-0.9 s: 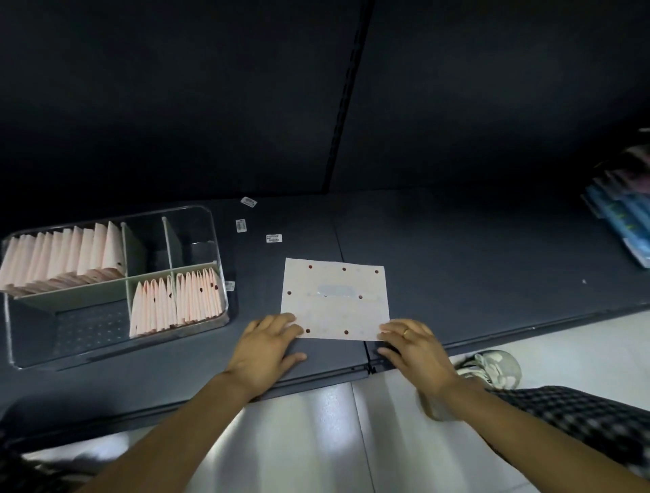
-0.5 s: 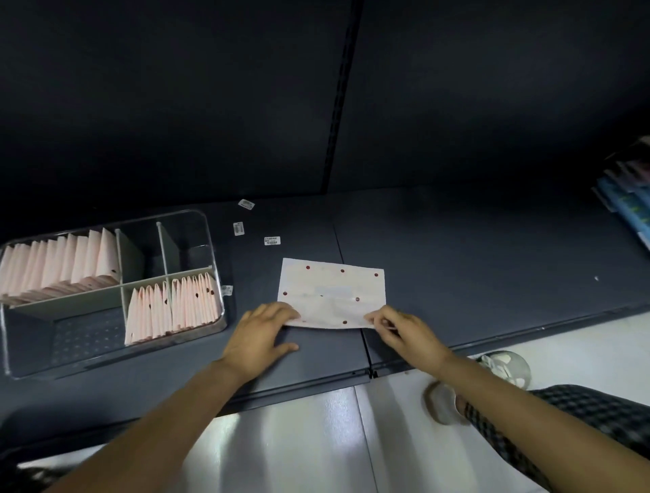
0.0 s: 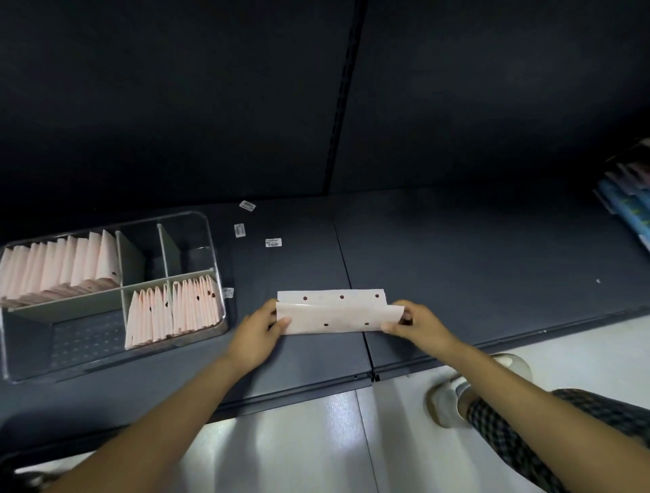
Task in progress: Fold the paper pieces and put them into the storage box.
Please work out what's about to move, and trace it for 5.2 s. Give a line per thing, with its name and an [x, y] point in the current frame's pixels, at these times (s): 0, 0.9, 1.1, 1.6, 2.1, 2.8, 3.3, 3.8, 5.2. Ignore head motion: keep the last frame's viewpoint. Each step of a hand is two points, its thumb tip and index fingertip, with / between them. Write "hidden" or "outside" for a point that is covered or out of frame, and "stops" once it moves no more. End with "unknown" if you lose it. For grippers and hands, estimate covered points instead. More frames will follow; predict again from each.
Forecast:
pale pink paper with red dots: [336, 312] [331, 309] [333, 309] [331, 311] [296, 344] [285, 333] [288, 333] [292, 335] [159, 249]
left hand: [285, 318]/[285, 313] [343, 341]/[323, 295] [342, 341]/[325, 295] [329, 343]/[325, 305] [286, 391]/[302, 366] [266, 357]/[263, 361] [262, 352]/[265, 356] [290, 372]/[292, 333] [127, 285]/[128, 263]
right hand: [382, 330]/[381, 315] [371, 299]/[380, 281] [324, 315]/[324, 283] [380, 351]/[383, 335] [318, 431]/[301, 362] [300, 349]/[311, 355] [297, 345]/[308, 364] [303, 350]/[311, 367] [156, 232]/[156, 243]

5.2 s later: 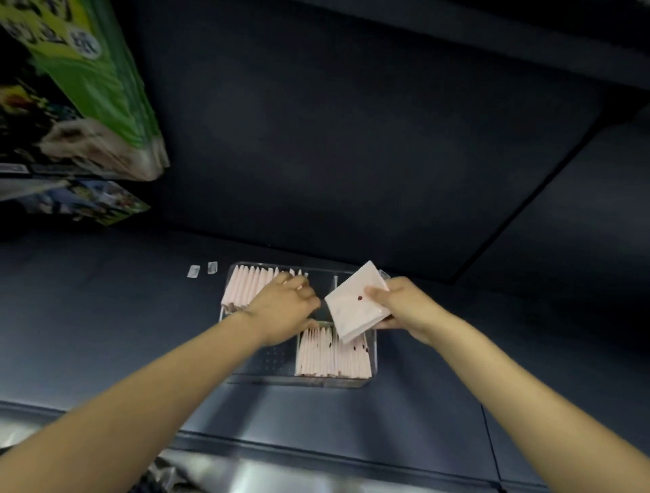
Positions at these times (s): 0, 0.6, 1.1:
pale pink paper with red dots: [357, 301] [307, 280] [294, 297]
left hand: [321, 321]/[317, 302] [286, 324]/[282, 301] [286, 314]/[294, 286]
right hand: [366, 289]/[357, 296] [315, 265]/[314, 273] [289, 279]/[302, 291]

